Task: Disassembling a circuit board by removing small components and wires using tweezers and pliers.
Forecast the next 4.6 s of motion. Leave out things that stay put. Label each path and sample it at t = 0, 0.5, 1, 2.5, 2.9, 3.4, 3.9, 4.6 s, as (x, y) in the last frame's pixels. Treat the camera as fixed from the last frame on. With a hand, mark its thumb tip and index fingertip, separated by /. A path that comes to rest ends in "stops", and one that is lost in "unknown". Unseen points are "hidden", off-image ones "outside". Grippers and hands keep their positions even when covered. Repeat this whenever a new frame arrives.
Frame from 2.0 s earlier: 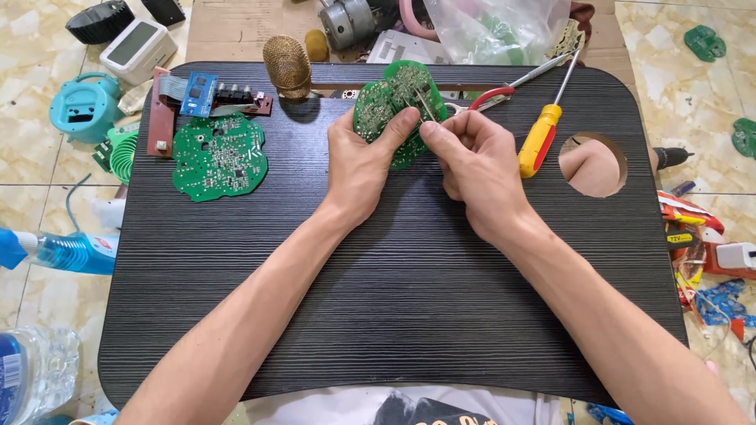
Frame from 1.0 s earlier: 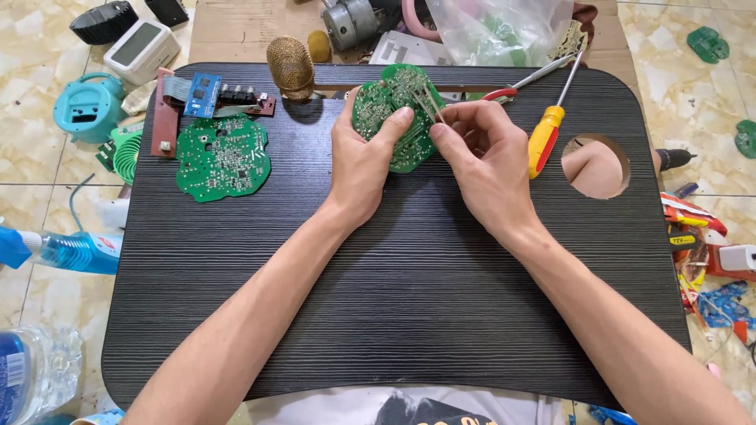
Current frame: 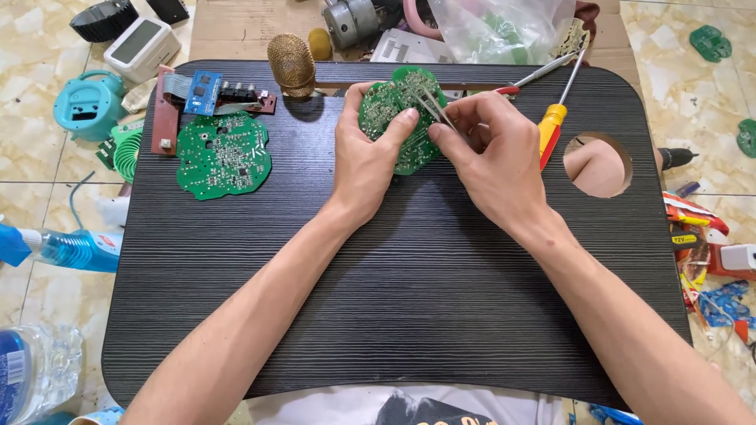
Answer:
green circuit board: (402, 117) (405, 121) (403, 121) (399, 100) (403, 96) (408, 93) (414, 94) (418, 94)
left hand: (418, 113)/(397, 87) (430, 112)/(416, 102) (436, 112)/(415, 100) (389, 98)/(392, 78) (401, 117)/(396, 73) (402, 116)/(393, 86) (413, 110)/(401, 85) (410, 104)/(409, 102)
right hand: (437, 128)/(443, 116) (431, 122)/(439, 125) (436, 125)/(435, 136) (441, 145)/(451, 137) (442, 147)/(448, 142) (452, 138)/(453, 144) (450, 131)/(453, 143) (449, 124)/(459, 135)

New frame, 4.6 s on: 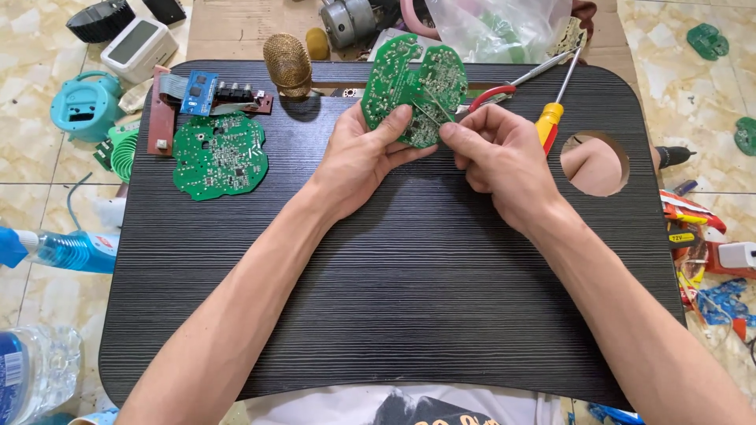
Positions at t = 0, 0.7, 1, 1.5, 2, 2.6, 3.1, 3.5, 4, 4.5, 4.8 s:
green circuit board: (415, 91) (411, 97) (412, 101) (413, 108) (415, 94) (416, 94) (411, 99) (411, 100) (408, 99) (400, 94) (409, 97)
metal tweezers: (438, 114) (432, 121) (433, 123) (437, 120) (431, 117) (428, 114) (424, 121) (425, 120) (423, 117) (417, 111) (423, 112)
left hand: (407, 102)/(405, 100) (404, 109)/(406, 108) (408, 115)/(410, 112) (410, 117)/(409, 102) (391, 93)/(404, 94) (393, 96)/(402, 98) (383, 82)/(400, 90) (382, 81)/(401, 85) (378, 81)/(398, 91) (367, 78)/(388, 88) (380, 86)/(406, 91)
right hand: (446, 122)/(456, 133) (436, 128)/(452, 138) (434, 132)/(454, 142) (443, 122)/(460, 138) (440, 120)/(455, 135) (435, 118)/(454, 135) (431, 125)/(451, 139) (434, 121)/(453, 136) (428, 122)/(453, 137) (422, 116)/(446, 135) (437, 122)/(462, 131)

